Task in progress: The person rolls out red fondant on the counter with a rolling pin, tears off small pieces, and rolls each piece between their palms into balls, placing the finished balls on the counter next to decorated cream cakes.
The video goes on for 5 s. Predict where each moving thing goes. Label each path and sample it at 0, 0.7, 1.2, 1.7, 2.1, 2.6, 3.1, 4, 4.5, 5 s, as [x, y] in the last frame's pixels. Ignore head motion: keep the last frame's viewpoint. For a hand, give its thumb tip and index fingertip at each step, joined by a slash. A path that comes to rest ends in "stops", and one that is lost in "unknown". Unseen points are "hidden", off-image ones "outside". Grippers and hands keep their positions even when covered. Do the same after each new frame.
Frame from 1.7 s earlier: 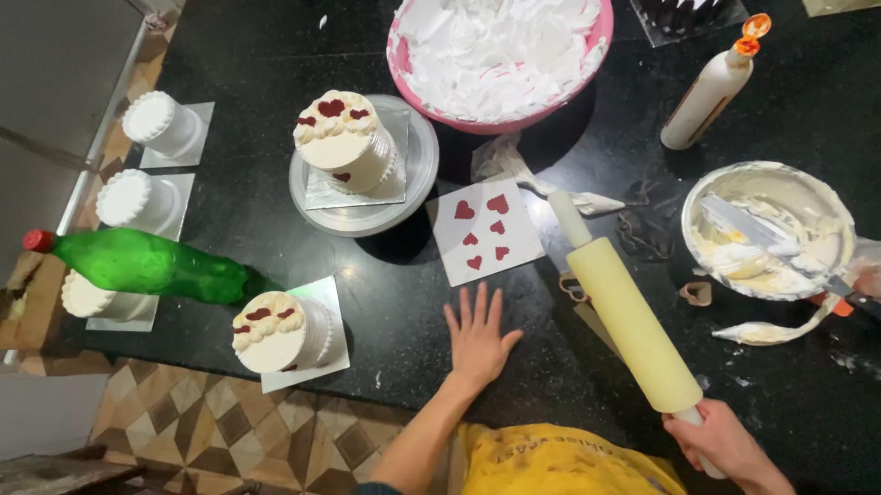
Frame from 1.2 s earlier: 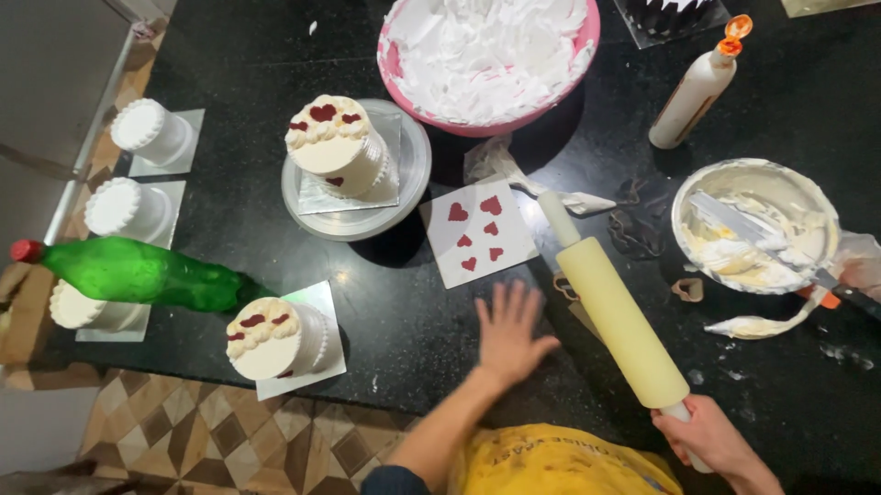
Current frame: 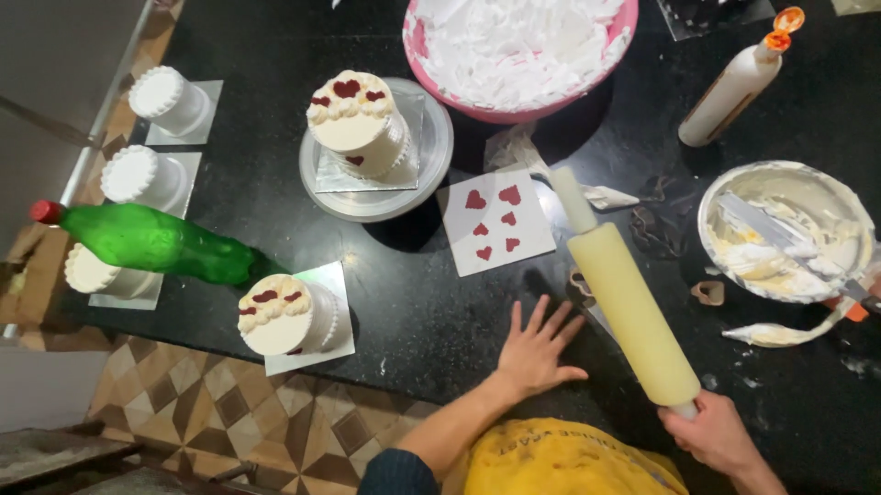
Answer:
yellow rolling pin: [633, 315] [528, 354] [523, 351] [522, 333] [522, 364] [525, 329] [546, 358] [703, 323] stops
large heart-shaped cutter: [580, 283] [580, 283] [580, 283] [580, 283] [580, 283] [580, 283] [580, 283] [580, 283] [571, 282] [495, 336]
left hand: [585, 378]/[578, 318] [446, 326]/[438, 333] [440, 328]/[434, 343] [440, 318]/[431, 336] [441, 342]/[433, 358] [442, 310]/[434, 327] [449, 321]/[440, 313] [461, 368]/[432, 336] [458, 366]/[434, 341] [459, 366]/[437, 343]
right hand: [661, 410]/[663, 410] [612, 380]/[611, 367] [616, 368]/[608, 355] [612, 342]/[605, 334] [616, 386]/[605, 369] [613, 340]/[604, 324] [639, 397]/[626, 376] [753, 421]/[798, 393] [576, 297]/[563, 266] [511, 353]/[490, 323]

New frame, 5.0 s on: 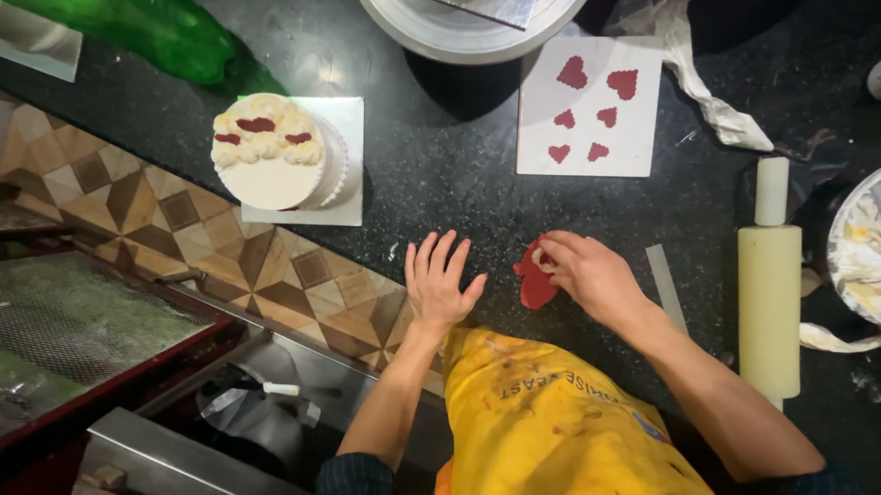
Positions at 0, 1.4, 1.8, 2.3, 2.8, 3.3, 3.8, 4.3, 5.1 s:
large heart-shaped cutter: [544, 258] [543, 292] [537, 294] [537, 293] [691, 259] [704, 229] stops
steel ruler: [672, 305] [672, 305] [672, 305] [672, 305] [672, 305] [671, 353] [591, 260] [574, 247] [620, 274]
left hand: [483, 273]/[465, 241] [480, 272]/[467, 244] [479, 273]/[468, 246] [480, 272]/[467, 244] [480, 275]/[468, 247] [480, 270]/[469, 244] [515, 228]/[523, 207] [503, 218]/[495, 215] [516, 244]/[517, 225]
right hand: [553, 280]/[542, 241] [551, 310]/[541, 277] [546, 313]/[535, 277] [546, 306]/[535, 274] [673, 275]/[706, 238] [677, 437]/[682, 403] [648, 306]/[645, 304] [608, 261]/[625, 265] [664, 324]/[662, 320]

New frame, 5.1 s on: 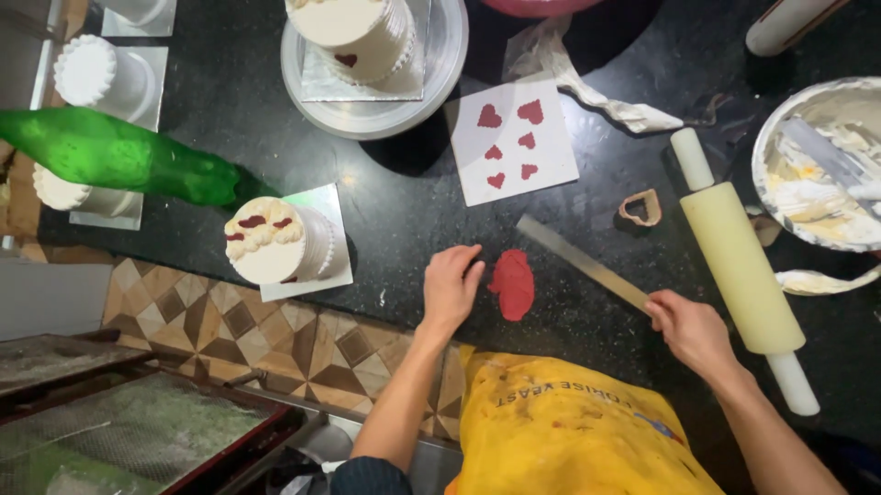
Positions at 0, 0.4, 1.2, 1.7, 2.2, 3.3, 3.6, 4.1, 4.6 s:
steel ruler: [599, 272] [583, 301] [585, 296] [591, 288] [623, 284] [589, 327] [596, 326] [606, 312] [673, 284]
red fondant piece: [512, 285] [510, 283] [526, 271] stops
red fondant heart: hidden hidden [506, 264] [479, 196] [477, 145] stops
red fondant heart: hidden hidden hidden [515, 303] [515, 303] [513, 295] [519, 294] [520, 283] [545, 196]
left hand: [478, 264]/[474, 248] [486, 264]/[483, 245] [508, 257]/[503, 240] [478, 181]/[476, 178] [457, 165]/[449, 145] [495, 287]/[490, 270] [510, 291]/[509, 279] [519, 283]/[521, 266] [551, 205]/[554, 188]
right hand: [650, 308]/[651, 306] [636, 319]/[635, 322] [642, 316]/[641, 316] [649, 313]/[646, 312] [687, 319]/[685, 310] [651, 350]/[655, 350] [653, 350]/[662, 346] [672, 341]/[689, 339] [733, 336]/[751, 339]

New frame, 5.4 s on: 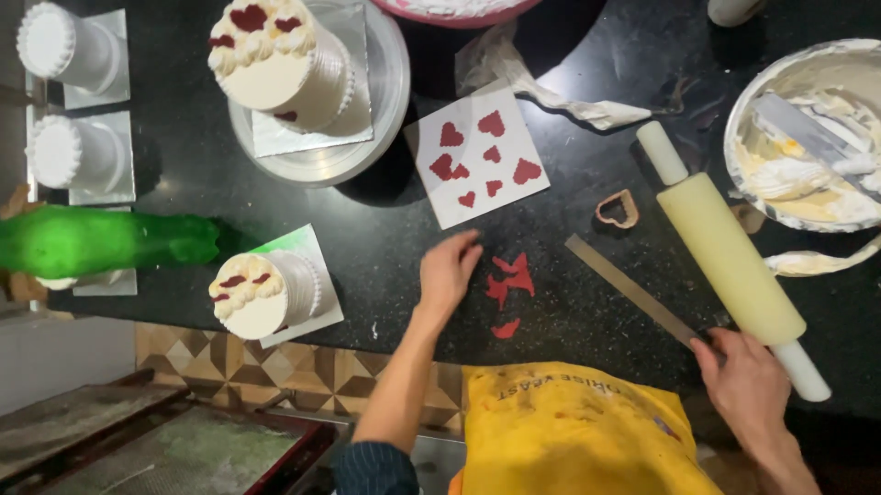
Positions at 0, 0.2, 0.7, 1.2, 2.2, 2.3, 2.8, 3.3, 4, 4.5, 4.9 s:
red fondant piece: [509, 286] [509, 286] [489, 284] [511, 290] [492, 283] [488, 283] [477, 296] [476, 285] [371, 323] stops
left hand: [477, 249]/[473, 233] [477, 307]/[467, 285] [466, 348]/[459, 333] [481, 316]/[476, 292] [457, 315]/[462, 302] [457, 308]/[459, 299] [467, 304]/[461, 284] [440, 277]/[450, 264] [416, 277]/[467, 227] [369, 413]/[331, 328] [430, 273]/[490, 224]
right hand: [696, 346]/[712, 337] [626, 338]/[644, 309] [500, 290]/[483, 282] [534, 289]/[533, 278] [519, 282]/[512, 275] [514, 283]/[504, 276] [499, 291]/[492, 286] [495, 295]/[486, 288] [396, 322]/[408, 225] [393, 412]/[360, 319] [402, 373]/[380, 260]

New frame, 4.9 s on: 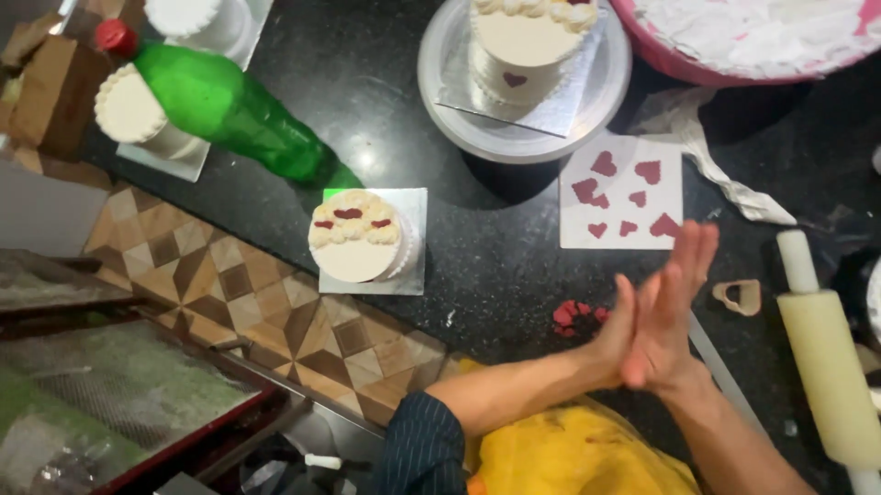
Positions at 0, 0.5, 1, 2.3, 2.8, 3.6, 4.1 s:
small red fondant ball: hidden [642, 348] hidden [505, 286] stops
small red fondant ball: hidden hidden hidden [600, 320] [599, 316] [596, 310] [581, 301]
left hand: [621, 287]/[680, 263] [620, 275]/[671, 241] [616, 283]/[669, 230] [597, 281]/[623, 283] [592, 267]/[649, 279] [580, 258]/[621, 262] [563, 251]/[596, 251]
right hand: [628, 378]/[676, 260] [696, 418]/[727, 290] [692, 400]/[709, 271] [617, 329]/[616, 314] [620, 323]/[621, 308] [615, 327]/[615, 314] [617, 339]/[621, 329]

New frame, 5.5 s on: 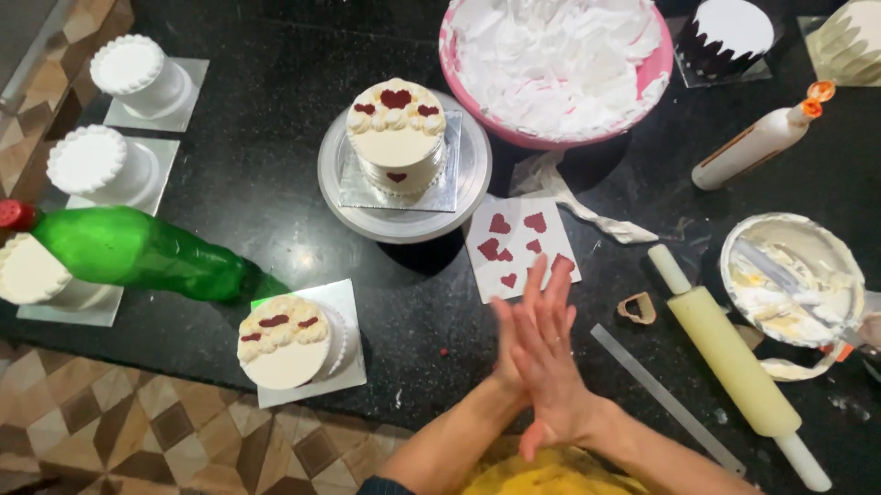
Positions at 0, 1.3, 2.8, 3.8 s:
small red fondant ball: hidden [577, 384] [434, 312] [429, 311]
left hand: [486, 305]/[542, 257] [551, 342]/[574, 273] [440, 318]/[437, 301] [498, 320]/[540, 320]
right hand: [524, 451]/[526, 323] [643, 425]/[645, 304] [523, 372]/[500, 348] [517, 373]/[508, 352]

